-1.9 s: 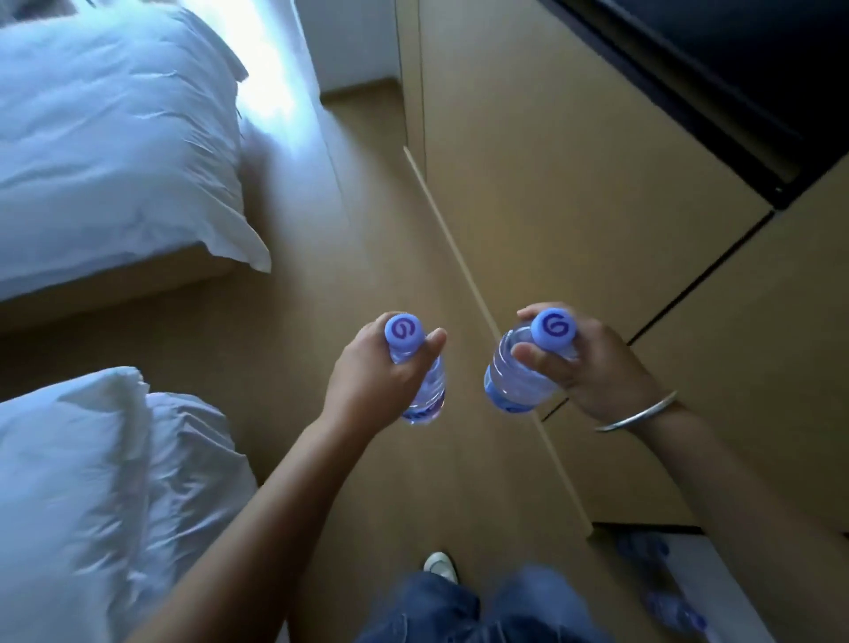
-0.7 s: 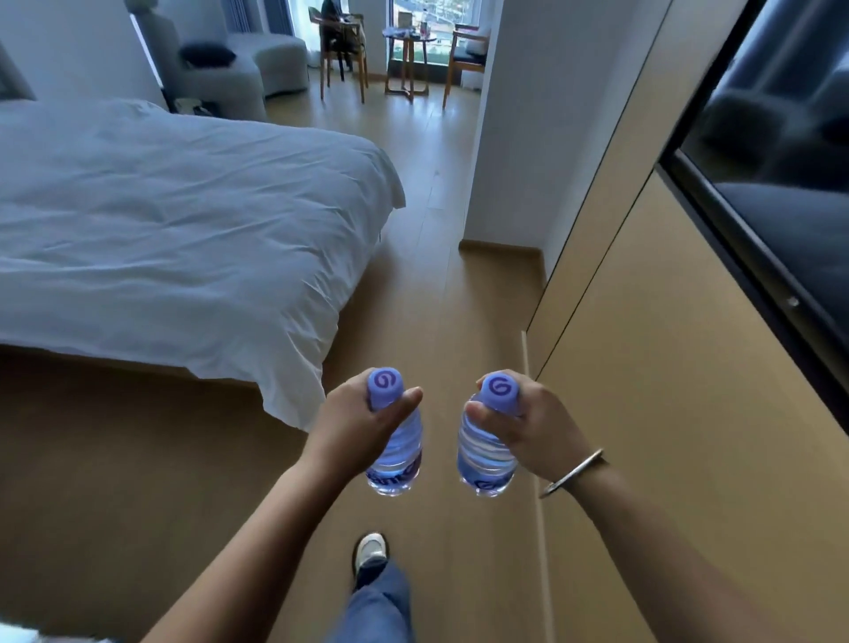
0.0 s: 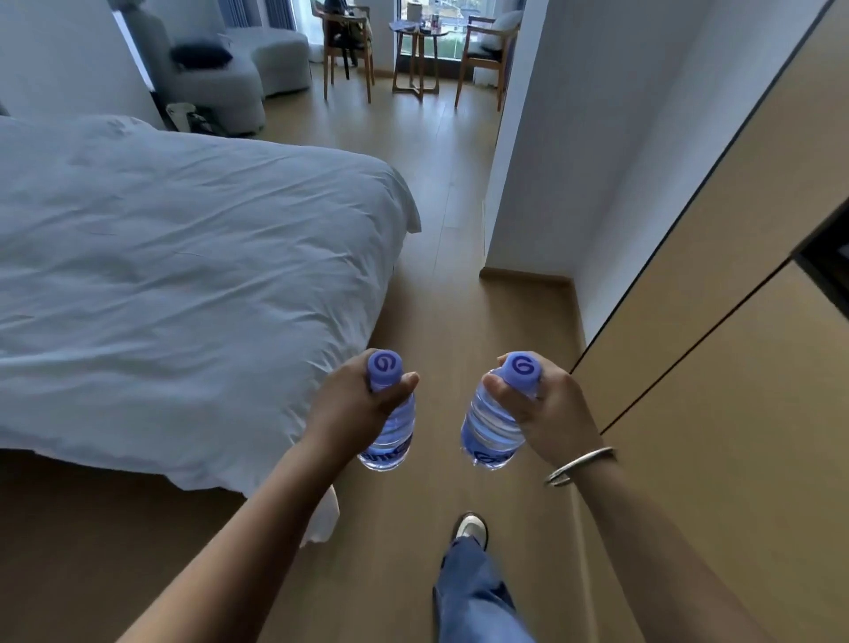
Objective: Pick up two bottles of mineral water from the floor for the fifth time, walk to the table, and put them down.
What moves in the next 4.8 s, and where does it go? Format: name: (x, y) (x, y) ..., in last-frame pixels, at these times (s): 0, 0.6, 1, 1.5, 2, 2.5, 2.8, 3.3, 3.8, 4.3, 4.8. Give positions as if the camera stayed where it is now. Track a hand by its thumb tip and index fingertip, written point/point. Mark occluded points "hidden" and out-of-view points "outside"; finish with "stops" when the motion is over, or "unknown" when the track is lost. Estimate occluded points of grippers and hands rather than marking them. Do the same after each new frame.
water bottle with blue label: (387, 414) (444, 222) (440, 174) (422, 106) (440, 85) (446, 70) (440, 57) (439, 44) (456, 28) (469, 22) (485, 18)
water bottle with blue label: (499, 414) (508, 220) (490, 169) (464, 113) (474, 90) (475, 72) (465, 64) (462, 49) (476, 31) (486, 31) (501, 23)
left hand: (412, 371)/(394, 378) (458, 194)/(446, 201) (453, 147)/(439, 160) (434, 84)/(425, 94) (450, 68)/(442, 75) (453, 54)/(446, 63) (448, 44)/(440, 51) (447, 33)/(440, 39) (463, 18)/(457, 23) (476, 17)/(470, 18) (494, 11)/(488, 16)
right hand: (484, 373)/(496, 372) (502, 177)/(504, 190) (481, 131)/(487, 147) (457, 80)/(463, 95) (467, 65)/(473, 73) (469, 50)/(475, 56) (461, 43)/(465, 49) (460, 29)/(464, 35) (473, 13)/(477, 19) (485, 14)/(489, 20) (503, 8)/(504, 15)

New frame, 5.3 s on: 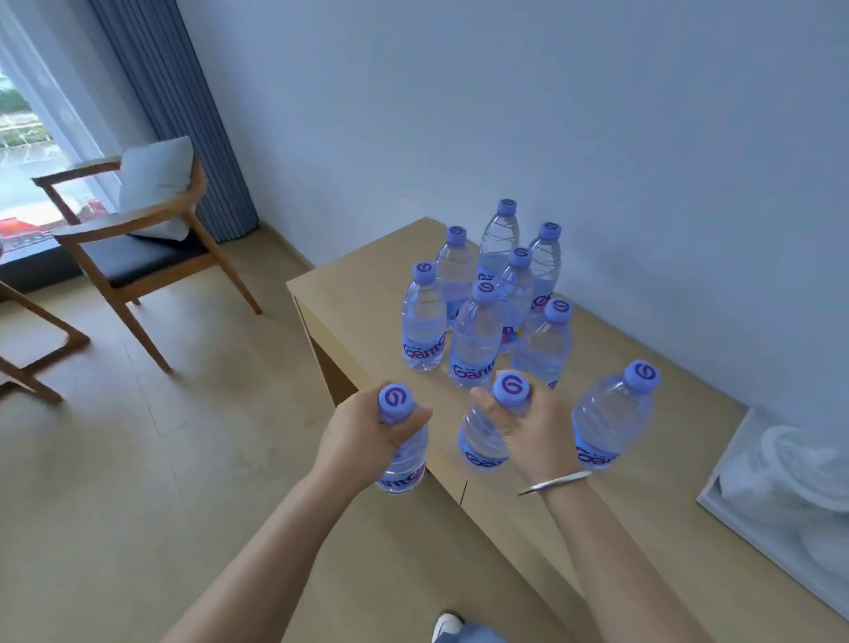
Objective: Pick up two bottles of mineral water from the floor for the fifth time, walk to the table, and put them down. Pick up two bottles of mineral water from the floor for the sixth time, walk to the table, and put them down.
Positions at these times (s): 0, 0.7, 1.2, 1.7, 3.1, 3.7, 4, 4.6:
water bottle with blue label: (401, 443) (442, 364) (440, 365) (444, 371) hidden hidden hidden hidden
water bottle with blue label: (494, 423) (494, 396) (503, 403) (503, 403) hidden hidden hidden hidden
left hand: (425, 404)/(403, 406) (477, 354)/(455, 352) (459, 367)/(460, 337) (466, 527)/(461, 483) unknown
right hand: (472, 386)/(494, 395) (491, 357)/(504, 371) (489, 412)/(532, 423) (526, 596)/(544, 596) unknown

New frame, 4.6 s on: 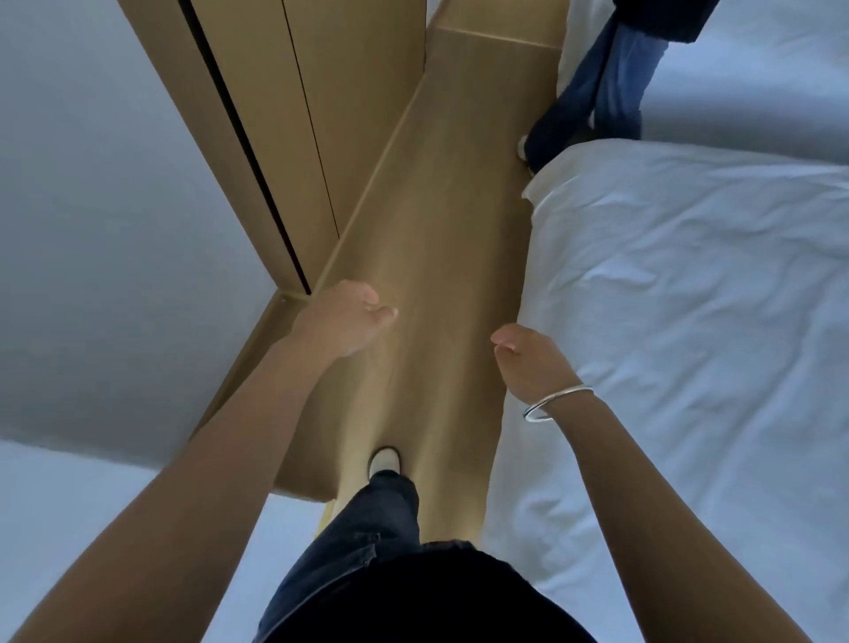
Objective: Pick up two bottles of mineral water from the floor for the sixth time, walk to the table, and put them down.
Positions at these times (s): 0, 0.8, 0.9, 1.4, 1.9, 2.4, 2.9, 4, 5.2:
left hand: (397, 302)/(377, 295) (437, 128)/(424, 132) (454, 110)/(441, 113) (492, 58)/(479, 63) outside outside outside outside outside
right hand: (508, 344)/(498, 348) (501, 163)/(500, 170) (513, 142)/(512, 150) (546, 75)/(544, 82) (530, 7)/(530, 14) outside outside outside outside

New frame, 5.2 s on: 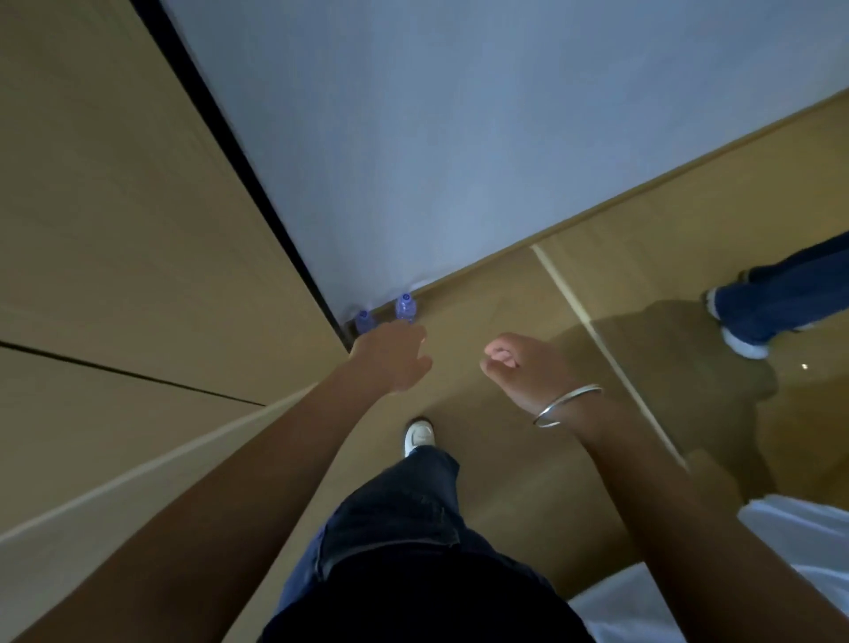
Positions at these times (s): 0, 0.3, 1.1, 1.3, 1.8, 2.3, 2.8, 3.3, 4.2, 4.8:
water bottle with blue label: (365, 322) (365, 322) (365, 322) (365, 322) (369, 324) (386, 335) (370, 379) (282, 636) outside outside
water bottle with multicolored label: (406, 308) (406, 308) (406, 308) (406, 308) (404, 311) (414, 327) (399, 328) (298, 464) outside outside
left hand: (429, 354)/(420, 337) (428, 301)/(414, 293) (390, 327)/(372, 324) (376, 330)/(359, 327) (371, 312)/(365, 315) (388, 324)/(378, 326) (363, 360)/(338, 370) (200, 619)/outside outside unknown
right hand: (486, 354)/(484, 349) (491, 293)/(487, 290) (420, 305)/(421, 300) (410, 313)/(412, 309) (394, 309)/(398, 306) (401, 325)/(405, 318) (387, 335)/(376, 315) (257, 540)/(249, 496) outside unknown

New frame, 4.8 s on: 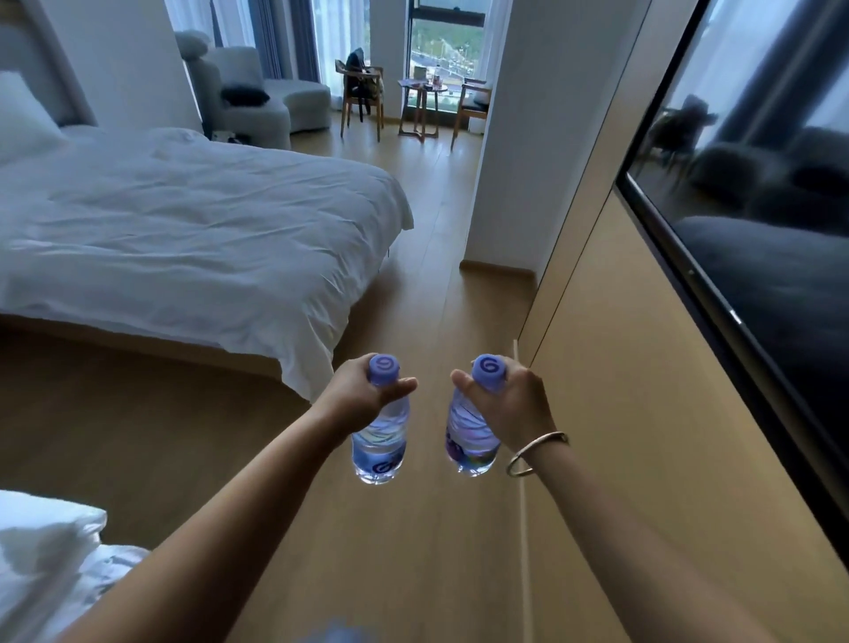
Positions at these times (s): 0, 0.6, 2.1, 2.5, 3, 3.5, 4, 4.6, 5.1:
water bottle with blue label: (381, 423) (396, 255) (421, 145) (409, 115) (412, 114) (430, 96) (429, 84) (437, 79) (454, 73)
water bottle with multicolored label: (475, 418) (448, 268) (449, 141) (431, 118) (432, 115) (446, 95) (442, 87) (450, 80) (466, 72)
left hand: (418, 380)/(403, 378) (420, 247)/(409, 245) (430, 146)/(424, 147) (419, 122)/(414, 117) (420, 116)/(416, 117) (434, 97)/(430, 97) (435, 89)/(432, 87) (444, 84)/(441, 83) (459, 76)/(458, 77)
right hand: (454, 370)/(472, 381) (435, 246)/(448, 259) (442, 135)/(449, 142) (428, 115)/(434, 122) (428, 113)/(434, 118) (440, 94)/(446, 98) (439, 86)/(445, 92) (449, 79)/(454, 85) (466, 74)/(471, 75)

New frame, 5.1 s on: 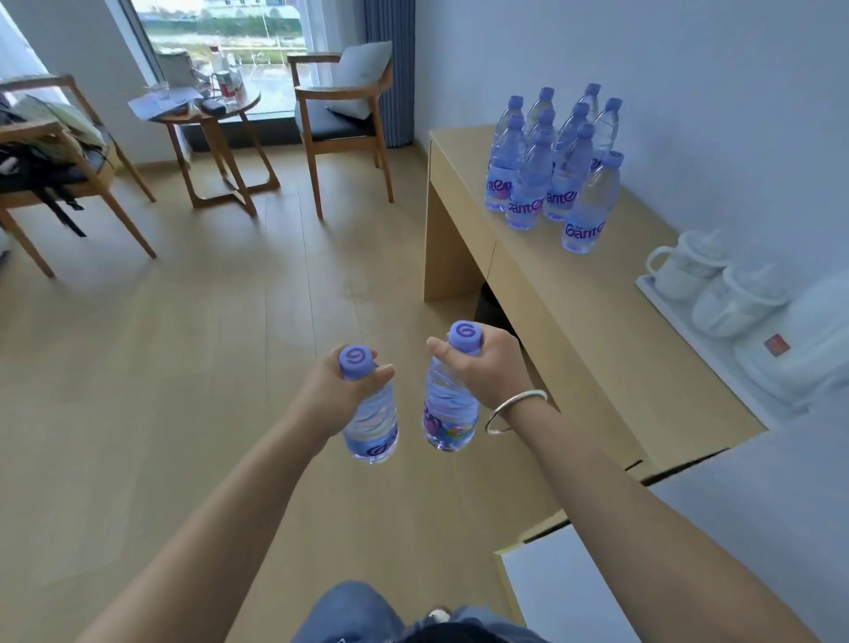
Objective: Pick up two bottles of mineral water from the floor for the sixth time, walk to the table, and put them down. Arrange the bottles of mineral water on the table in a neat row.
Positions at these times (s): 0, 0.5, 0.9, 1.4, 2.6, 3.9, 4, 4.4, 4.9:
water bottle with blue label: (367, 407) (361, 242) (369, 183) (423, 122) (495, 95) (494, 61) (501, 48) outside outside
water bottle with multicolored label: (452, 388) (416, 239) (416, 170) (450, 116) (511, 97) (505, 92) stops
left hand: (391, 362)/(380, 355) (386, 219)/(377, 218) (394, 167)/(387, 165) (440, 109)/(437, 108) (511, 89)/(511, 88) (475, 108)/(494, 95) (479, 88)/(497, 72) (489, 20)/(507, 20) (509, 4)/(527, 5)
right hand: (429, 337)/(472, 360) (412, 204)/(430, 231) (418, 148)/(434, 164) (449, 102)/(460, 111) (528, 90)/(523, 92) (490, 51)/(509, 49) (493, 23)/(511, 25) outside outside

